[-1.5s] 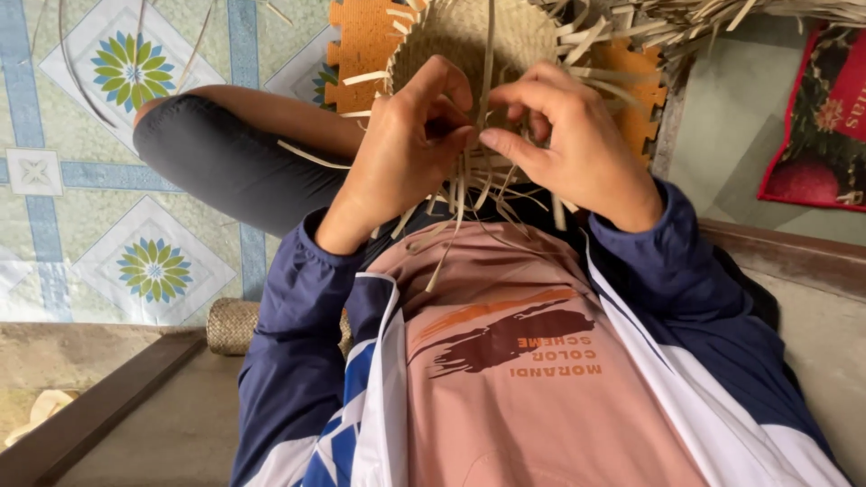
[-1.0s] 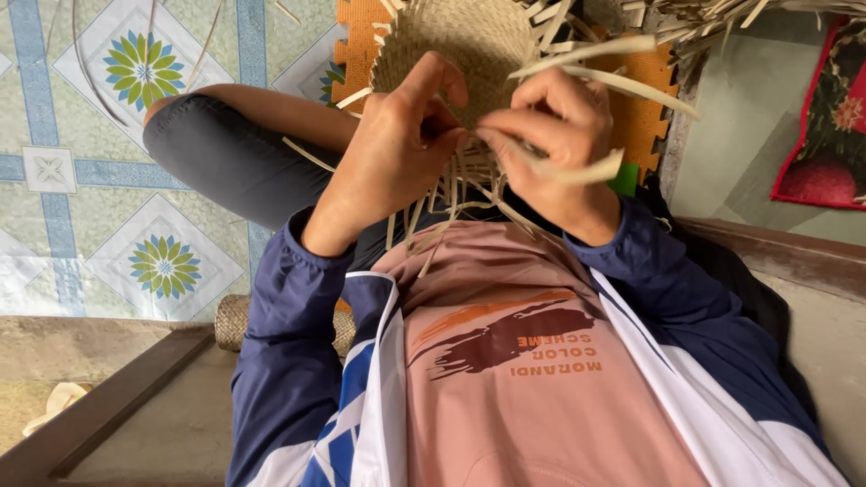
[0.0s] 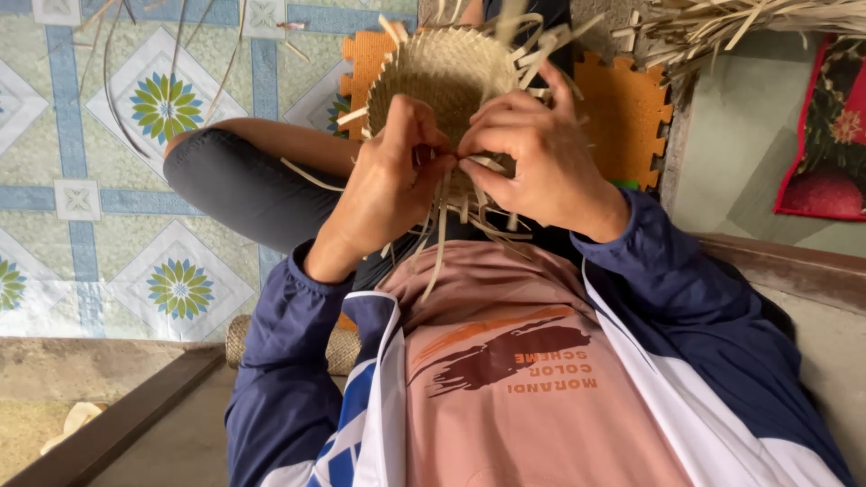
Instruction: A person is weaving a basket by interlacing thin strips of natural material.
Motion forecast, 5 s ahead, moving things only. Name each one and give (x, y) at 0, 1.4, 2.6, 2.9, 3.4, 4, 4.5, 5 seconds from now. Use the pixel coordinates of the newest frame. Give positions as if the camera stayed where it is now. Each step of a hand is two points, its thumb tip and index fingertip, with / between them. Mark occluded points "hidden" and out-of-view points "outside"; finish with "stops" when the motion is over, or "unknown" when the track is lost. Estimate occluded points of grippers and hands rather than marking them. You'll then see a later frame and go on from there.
partly woven straw basket: (447, 115) (452, 122) (446, 116) (453, 113) (442, 110) (446, 116) (438, 131) (431, 127)
left hand: (448, 161)/(429, 131) (448, 180)/(441, 141) (462, 177)/(471, 162) (469, 173)/(471, 168) (465, 171)/(472, 149) (463, 149)/(464, 118) (447, 177)/(440, 141) (453, 168)/(442, 134)
right hand: (467, 164)/(465, 156) (476, 176)/(472, 176) (492, 163)/(473, 173) (489, 149)/(481, 162) (477, 128)/(481, 132) (485, 153)/(488, 170) (489, 190)/(481, 182) (487, 171)/(476, 175)

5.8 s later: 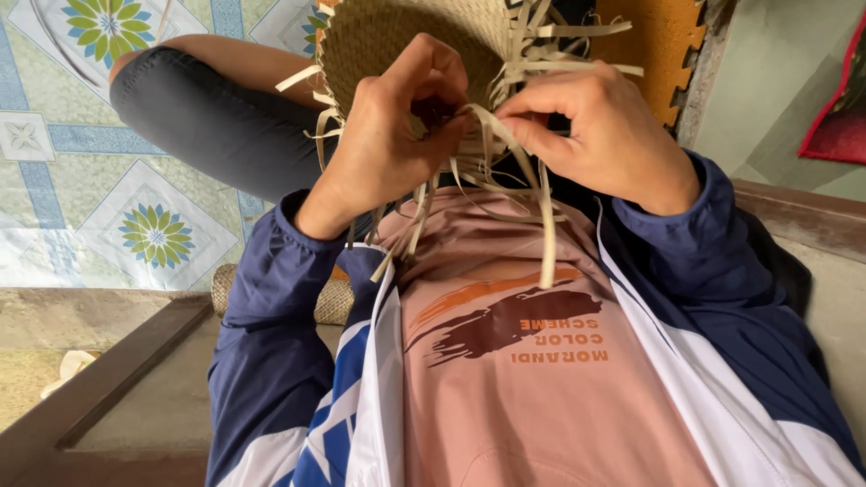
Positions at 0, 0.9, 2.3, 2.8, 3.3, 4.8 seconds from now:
partly woven straw basket: (426, 74) (431, 51) (471, 55) (449, 59) (422, 64) (425, 62)
left hand: (463, 126)/(459, 91) (453, 132)/(470, 103) (479, 111)/(485, 114) (468, 126)/(473, 114) (459, 128)/(452, 95) (447, 143)/(467, 111)
right hand: (498, 128)/(504, 118) (485, 132)/(498, 139) (505, 92)/(518, 101) (502, 127)/(476, 137) (479, 144)/(479, 127) (483, 128)/(500, 131)

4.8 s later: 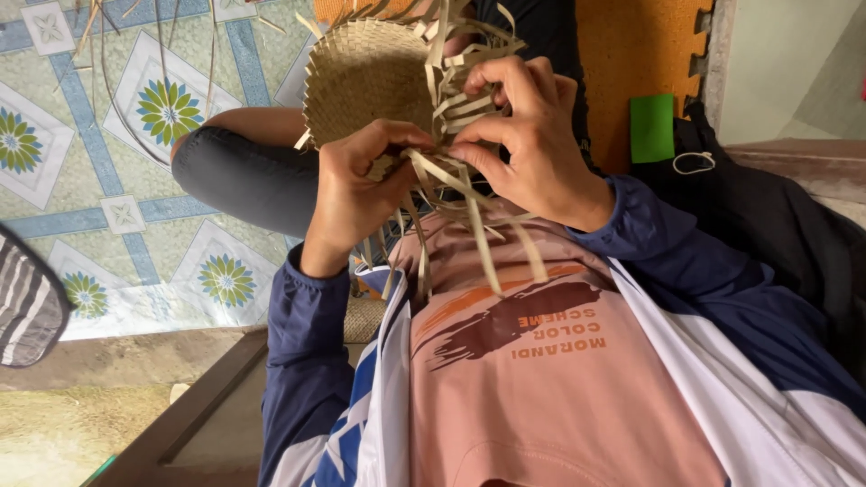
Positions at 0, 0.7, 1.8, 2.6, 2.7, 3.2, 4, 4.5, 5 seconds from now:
partly woven straw basket: (382, 106) (382, 109) (381, 113) (424, 125) (445, 132) (430, 118) (471, 112) (451, 109) (468, 109)
left hand: (419, 169)/(425, 139) (424, 175)/(431, 138) (429, 162)/(435, 139) (441, 147)/(429, 89) (456, 146)/(438, 73) (463, 138)/(442, 49) (450, 130)/(425, 56) (467, 142)/(439, 136) (465, 148)/(462, 135)
right hand: (450, 149)/(465, 147) (444, 156)/(461, 152) (436, 141)/(434, 142) (481, 172)/(462, 131) (479, 158)/(446, 103) (446, 137)/(445, 138) (475, 98)/(470, 103) outside (501, 112)/(512, 107)

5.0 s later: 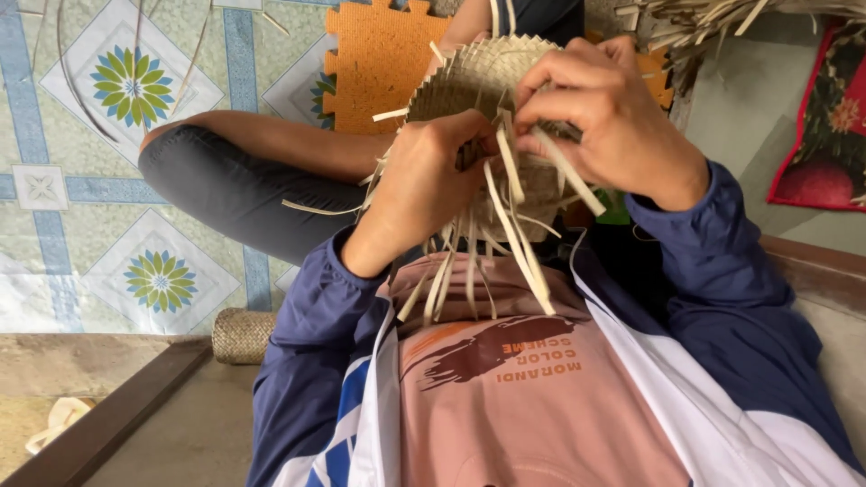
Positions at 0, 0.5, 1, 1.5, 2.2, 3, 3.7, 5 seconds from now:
left hand: (485, 167)/(490, 154) (490, 157)/(484, 144) (470, 155)/(450, 160) (480, 152)/(478, 142) (473, 155)/(473, 130) (474, 159)/(475, 128) (467, 151)/(455, 119) (471, 166)/(471, 138)
right hand: (518, 142)/(531, 140) (514, 135)/(522, 126) (503, 123)/(510, 115) (657, 75)/(671, 67) (496, 152)/(496, 157) (500, 134)/(500, 148) (486, 175)/(484, 161) (543, 162)/(531, 155)

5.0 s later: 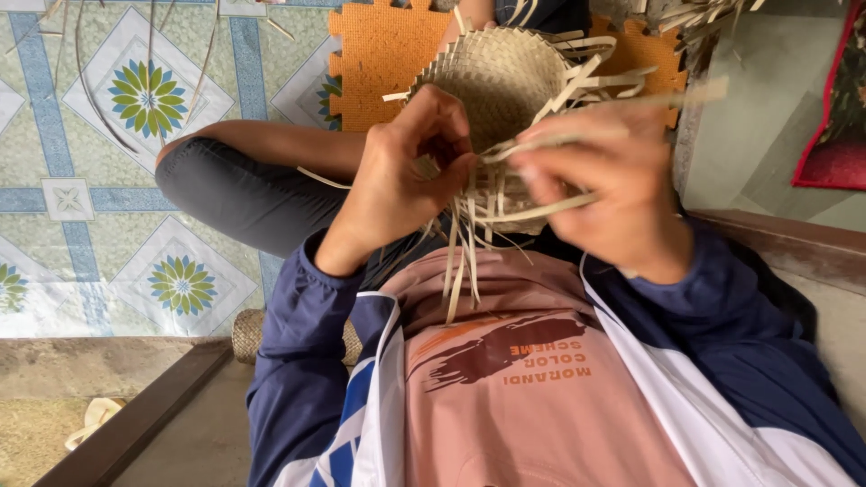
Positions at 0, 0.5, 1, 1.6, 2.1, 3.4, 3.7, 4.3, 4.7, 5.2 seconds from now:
left hand: (467, 164)/(462, 137) (474, 165)/(458, 131) (494, 174)/(487, 141) (486, 167)/(490, 107) (486, 155)/(474, 104) (511, 156)/(509, 114) (510, 151)/(506, 107) (501, 171)/(497, 124) (495, 166)/(486, 120) (502, 169)/(510, 119)
right hand: (540, 157)/(526, 150) (500, 177)/(491, 167) (510, 150)/(511, 148) (512, 123)/(527, 140) (498, 202)/(500, 164) (540, 132)/(531, 120) (517, 161)/(516, 163) (545, 161)/(521, 153) (528, 163)/(520, 164) (549, 130)/(545, 123)

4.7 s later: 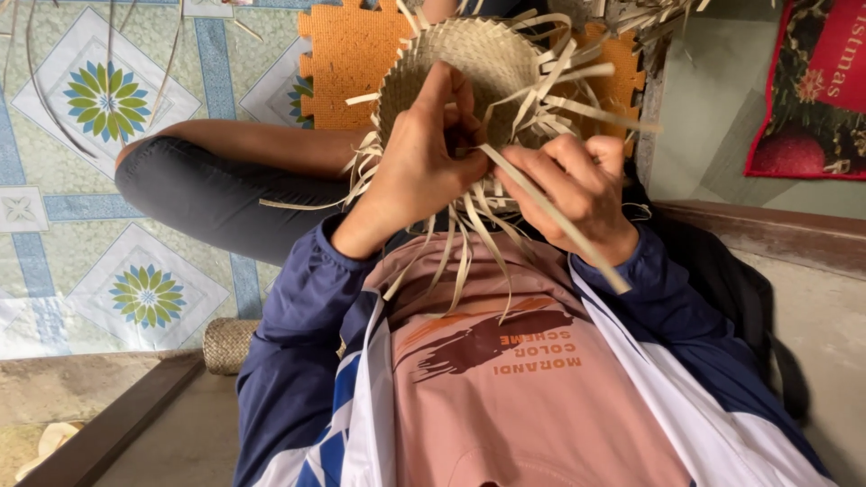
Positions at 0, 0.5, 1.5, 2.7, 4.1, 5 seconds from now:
partly woven straw basket: (460, 108) (464, 111) (470, 118) (475, 115) (470, 121) (484, 110)
left hand: (476, 160)/(468, 114) (483, 163)/(492, 113) (497, 165)/(468, 101) (465, 154)/(466, 110) (467, 144)/(450, 116) (452, 151)/(452, 115)
right hand: (508, 157)/(501, 158) (529, 124)/(525, 117) (476, 146)/(482, 120) (488, 136)/(491, 127) (482, 179)/(474, 179) (493, 146)/(500, 130)

